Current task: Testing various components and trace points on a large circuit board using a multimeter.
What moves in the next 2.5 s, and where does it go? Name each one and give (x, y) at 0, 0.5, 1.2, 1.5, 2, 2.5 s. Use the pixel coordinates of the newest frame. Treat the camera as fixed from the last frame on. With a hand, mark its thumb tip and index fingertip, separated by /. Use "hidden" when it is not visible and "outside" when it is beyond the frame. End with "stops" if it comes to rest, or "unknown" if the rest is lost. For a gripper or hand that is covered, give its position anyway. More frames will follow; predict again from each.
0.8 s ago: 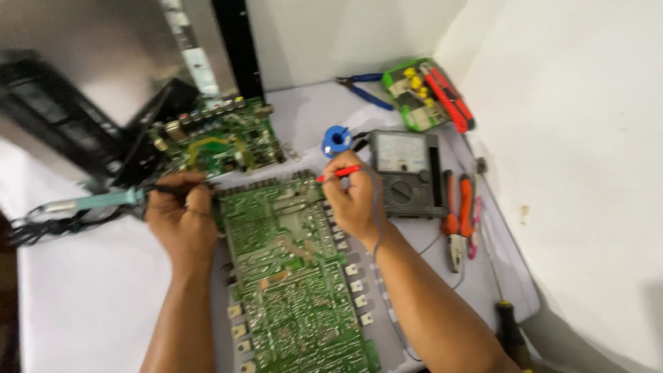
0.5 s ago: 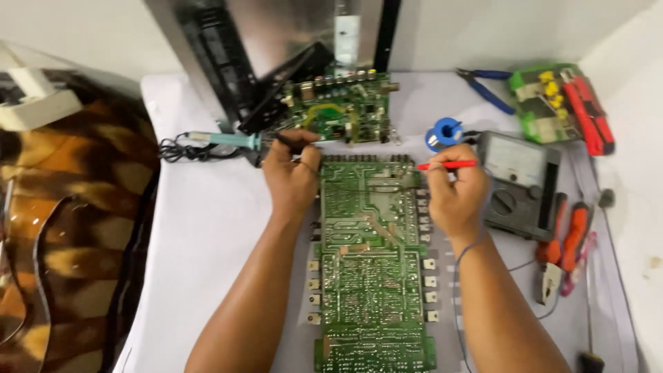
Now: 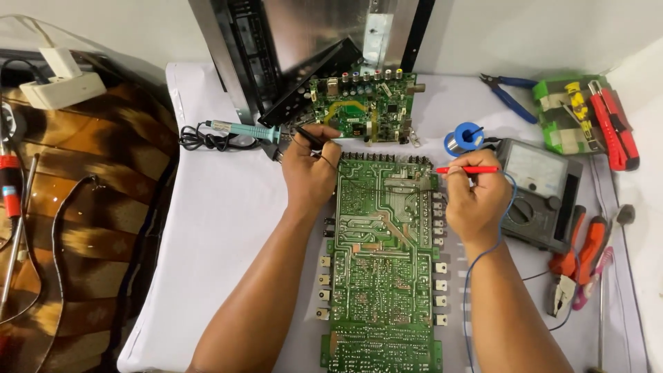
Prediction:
black multimeter probe: (312, 139) (311, 139) (326, 143) (332, 144) (329, 139) (332, 134)
left hand: (332, 144)/(336, 133) (327, 139)/(332, 131) (338, 145)/(345, 137) (343, 146)/(351, 139) (347, 142)/(343, 125) (346, 143)/(340, 130)

